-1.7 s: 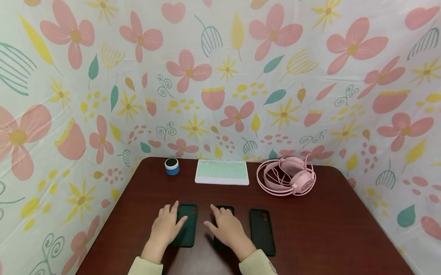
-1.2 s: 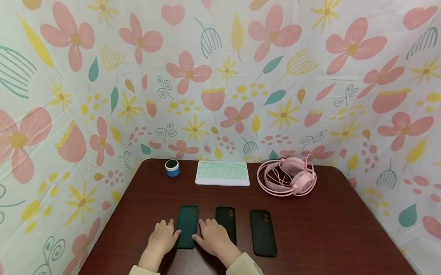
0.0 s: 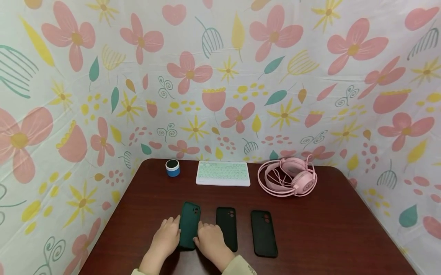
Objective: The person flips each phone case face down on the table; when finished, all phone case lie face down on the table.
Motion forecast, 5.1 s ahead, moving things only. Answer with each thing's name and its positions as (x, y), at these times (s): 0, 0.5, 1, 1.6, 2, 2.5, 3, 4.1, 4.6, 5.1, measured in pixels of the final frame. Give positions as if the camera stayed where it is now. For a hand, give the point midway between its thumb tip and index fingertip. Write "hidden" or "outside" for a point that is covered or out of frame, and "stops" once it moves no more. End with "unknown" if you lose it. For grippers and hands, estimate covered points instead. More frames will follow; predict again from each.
left hand: (188, 224) (191, 222) (198, 222) (201, 224) (202, 225) (206, 226) (208, 228) (198, 232) (199, 228) (196, 225)
right hand: (203, 231) (201, 230) (200, 231) (201, 231) (207, 215) (206, 213) (208, 214) (209, 212) stops

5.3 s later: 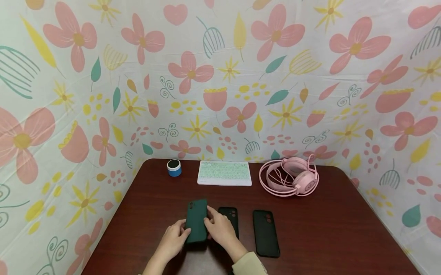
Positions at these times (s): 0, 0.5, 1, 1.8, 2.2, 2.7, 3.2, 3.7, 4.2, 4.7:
left hand: (197, 224) (197, 226) (197, 227) (198, 230) (200, 226) (224, 222) (231, 227) (229, 229) (228, 230) (229, 225)
right hand: (212, 212) (210, 217) (211, 219) (212, 223) (214, 221) (243, 211) (247, 220) stops

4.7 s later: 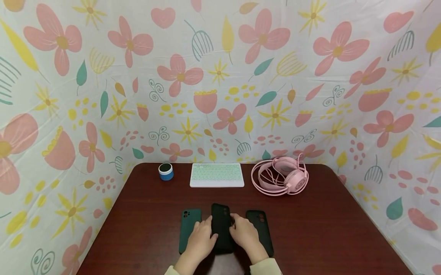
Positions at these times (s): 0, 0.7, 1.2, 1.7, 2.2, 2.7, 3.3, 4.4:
left hand: (223, 226) (224, 222) (225, 222) (226, 224) (229, 225) (232, 225) (228, 221) (224, 223)
right hand: (237, 221) (228, 222) (225, 224) (226, 224) (227, 212) (228, 213) (231, 214) (235, 210)

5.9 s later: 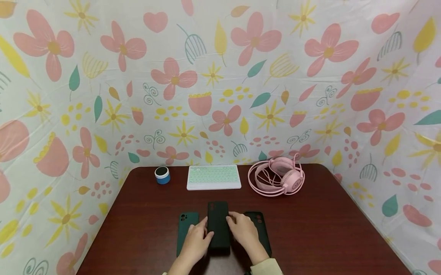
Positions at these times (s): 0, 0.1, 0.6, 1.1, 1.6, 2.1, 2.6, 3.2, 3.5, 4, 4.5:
black phone case: (218, 224) (218, 224) (219, 228) (220, 230) stops
left hand: (219, 225) (219, 225) (220, 230) (221, 232) (221, 235) (221, 235) (235, 228) (253, 235) (256, 236) (258, 236) (257, 230)
right hand: (234, 215) (234, 216) (233, 222) (234, 223) (233, 224) (234, 223) (267, 215) (274, 227) stops

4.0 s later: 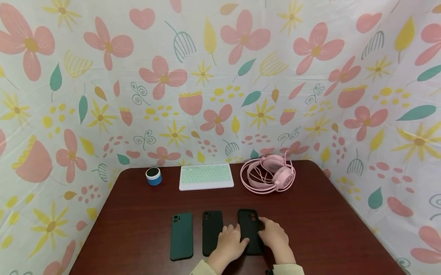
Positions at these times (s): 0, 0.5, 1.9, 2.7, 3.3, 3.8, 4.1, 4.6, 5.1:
black phone case: (250, 231) (249, 228) (243, 224) (245, 225) (245, 226) (247, 227) stops
left hand: (252, 233) (250, 228) (253, 225) (254, 226) (256, 226) (259, 227) (255, 225) (246, 225) (247, 230)
right hand: (266, 226) (265, 224) (252, 223) (252, 223) (256, 211) (255, 211) (256, 212) (260, 212) (263, 212)

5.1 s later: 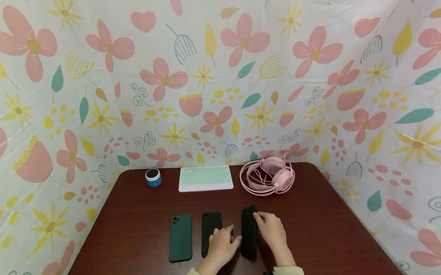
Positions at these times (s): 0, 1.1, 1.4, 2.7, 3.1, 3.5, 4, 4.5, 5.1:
left hand: (246, 232) (250, 233) (249, 233) (248, 232) (248, 233) (249, 237) (248, 241) stops
right hand: (262, 214) (263, 210) (263, 210) (263, 210) (262, 214) (262, 220) (261, 225) stops

